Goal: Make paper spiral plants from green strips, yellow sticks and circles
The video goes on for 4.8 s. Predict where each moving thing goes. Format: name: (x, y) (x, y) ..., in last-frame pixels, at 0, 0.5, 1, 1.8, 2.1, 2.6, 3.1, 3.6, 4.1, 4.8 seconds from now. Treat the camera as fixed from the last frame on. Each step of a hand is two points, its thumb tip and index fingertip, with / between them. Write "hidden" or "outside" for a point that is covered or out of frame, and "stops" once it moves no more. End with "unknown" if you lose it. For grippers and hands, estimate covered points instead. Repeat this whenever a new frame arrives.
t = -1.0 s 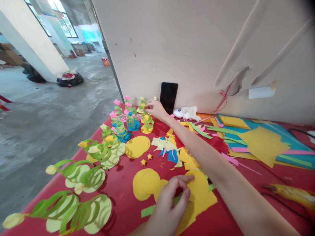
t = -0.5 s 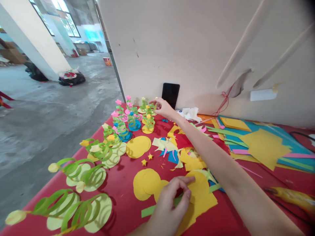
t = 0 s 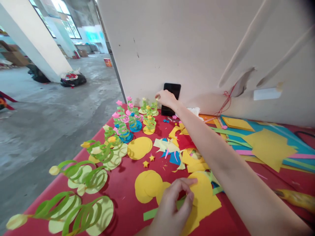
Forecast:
yellow paper circle: (201, 187) (201, 187) (201, 187) (201, 187) (201, 187) (201, 187) (201, 187) (201, 187) (201, 187) (252, 235)
left hand: (192, 191)/(191, 198) (192, 192)/(192, 200) (192, 192)/(193, 200) (192, 192)/(193, 201) (193, 193)/(193, 201) (192, 192)/(192, 202) (192, 193)/(192, 202) (191, 192)/(192, 201) (193, 195)/(193, 206) outside
right hand: (155, 99)/(156, 96) (153, 100)/(155, 98) (169, 110)/(170, 108) (171, 120)/(171, 117) (176, 119)/(177, 117) (176, 124)/(175, 122) (178, 123)/(176, 121) (188, 127)/(189, 128) (216, 197)/(208, 185) unknown

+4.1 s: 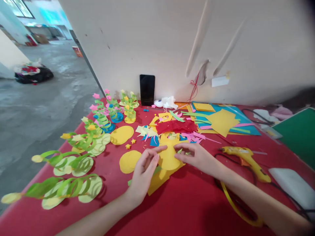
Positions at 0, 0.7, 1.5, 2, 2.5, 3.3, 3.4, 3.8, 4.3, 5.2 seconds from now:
yellow paper circle: (170, 158) (190, 167) (190, 171) (191, 174) (192, 174) (186, 158) (185, 154) (187, 155) (185, 157) (189, 138)
left hand: (158, 155)/(158, 162) (185, 167)/(198, 164) (190, 184)/(193, 175) (194, 178)/(194, 185) (192, 174)/(197, 179) (188, 168)/(196, 174) (187, 166)/(194, 172) (187, 169)/(193, 173) (183, 166)/(191, 168) (170, 138)/(173, 133)
right hand: (174, 154)/(172, 150) (206, 171)/(212, 186) (201, 185)/(204, 196) (205, 184)/(212, 199) (203, 180)/(200, 190) (203, 166)/(217, 188) (202, 170)/(215, 187) (200, 172)/(208, 187) (198, 171)/(207, 187) (204, 145)/(214, 157)

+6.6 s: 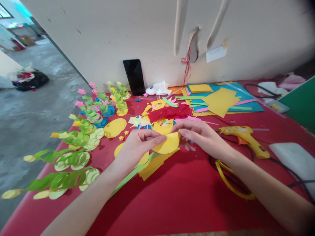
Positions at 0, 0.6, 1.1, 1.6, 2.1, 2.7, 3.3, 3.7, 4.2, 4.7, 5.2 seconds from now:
yellow paper circle: (166, 143) (171, 149) (173, 153) (173, 159) (173, 160) (169, 142) (166, 135) (173, 142) (167, 134) (175, 144) (177, 151)
left hand: (166, 138)/(166, 141) (170, 142)/(169, 147) (173, 144)/(173, 153) (176, 152)/(171, 163) (176, 150)/(171, 161) (170, 141)/(168, 146) (165, 133)/(164, 134) (177, 150)/(174, 156) (169, 142)/(170, 149) (164, 141)/(171, 125) (176, 158)/(177, 159)
right hand: (179, 130)/(173, 134) (175, 139)/(174, 143) (175, 141)/(177, 146) (179, 146)/(181, 158) (177, 144)/(177, 153) (183, 125)/(177, 130) (175, 140)/(175, 142) (177, 134)/(176, 137) (175, 143)/(187, 152) (183, 145)/(186, 152) (179, 145)/(185, 149)

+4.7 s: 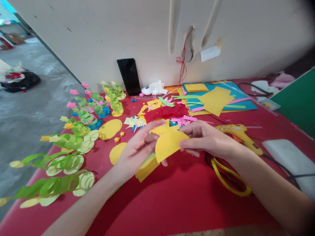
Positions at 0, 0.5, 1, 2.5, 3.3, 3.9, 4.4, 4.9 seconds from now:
yellow paper circle: (170, 145) (172, 151) (164, 138) (162, 141) (169, 147) (166, 143) (164, 145) (163, 145)
left hand: (159, 142)/(166, 125) (171, 158)/(172, 160) (165, 144)/(161, 136) (165, 141)/(159, 139) (171, 160)/(170, 158) (170, 151)/(173, 146) (168, 151)/(167, 149) (163, 147)/(161, 140)
right hand: (177, 145)/(181, 152) (174, 146)/(180, 149) (171, 140)/(171, 142) (173, 144)/(172, 148) (179, 143)/(181, 148) (177, 141)/(180, 147) (174, 144)/(177, 149) (177, 146)/(171, 139)

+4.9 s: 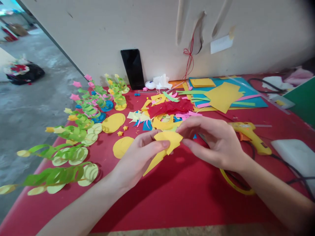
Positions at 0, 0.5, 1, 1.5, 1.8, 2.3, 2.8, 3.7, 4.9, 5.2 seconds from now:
yellow paper circle: (169, 140) (174, 149) (177, 144) (176, 144) (176, 146) (176, 140) (175, 151) (172, 154) (178, 155) (177, 154)
left hand: (169, 142)/(166, 135) (171, 137)/(179, 146) (169, 148)/(182, 145) (167, 149)/(179, 147) (170, 152)/(171, 151) (169, 144)/(161, 141) (170, 152)/(174, 155) (166, 148)/(172, 151) (163, 141)/(169, 152) (169, 143)/(161, 160)
right hand: (184, 142)/(178, 134) (187, 149)/(183, 151) (184, 141)/(184, 145) (184, 145)/(185, 150) (182, 146)/(184, 151) (184, 141)/(183, 146) (184, 146)/(187, 148) (182, 147)/(182, 153) (188, 142)/(190, 154) (184, 142)/(191, 155)

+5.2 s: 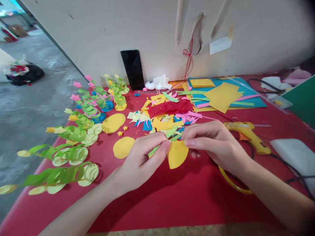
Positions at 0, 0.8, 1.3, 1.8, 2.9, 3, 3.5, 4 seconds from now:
yellow paper circle: (177, 153) (181, 156) (183, 155) (186, 152) (181, 145) (180, 144) (178, 143) (176, 142)
left hand: (169, 143)/(162, 159) (174, 151)/(162, 163) (175, 155)/(165, 168) (171, 152)/(168, 168) (172, 154)/(181, 140) (174, 155)/(180, 133) (168, 148)/(176, 146) (167, 138)/(172, 138)
right hand: (184, 141)/(191, 154) (180, 144)/(186, 157) (182, 142)/(190, 157) (184, 139)/(190, 153) (183, 136)/(180, 141) (183, 137)/(182, 142) (181, 136)/(179, 143) (182, 143)/(179, 153)

